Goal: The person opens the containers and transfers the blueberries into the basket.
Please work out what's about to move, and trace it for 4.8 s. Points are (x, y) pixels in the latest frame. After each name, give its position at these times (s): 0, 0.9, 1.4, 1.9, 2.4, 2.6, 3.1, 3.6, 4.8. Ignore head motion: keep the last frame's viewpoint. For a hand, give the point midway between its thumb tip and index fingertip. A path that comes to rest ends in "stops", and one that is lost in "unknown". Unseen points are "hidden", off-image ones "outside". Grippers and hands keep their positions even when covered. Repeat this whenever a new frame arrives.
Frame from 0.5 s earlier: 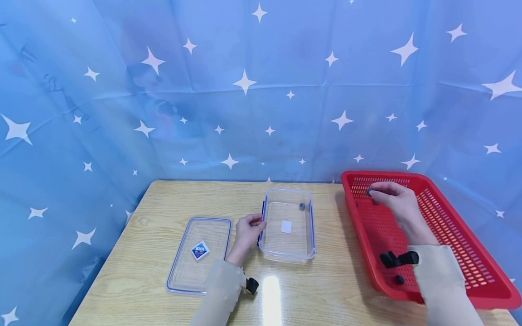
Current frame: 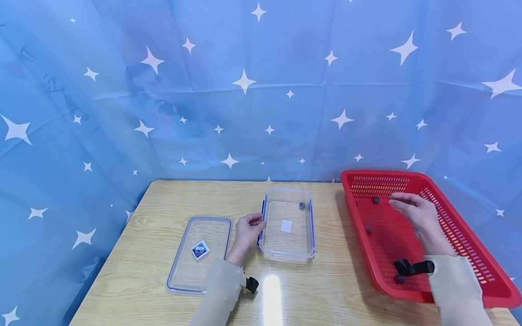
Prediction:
right hand: (396, 197) (327, 184) (307, 193) (301, 202) (300, 203) (298, 204) (295, 209) (291, 218) (303, 201)

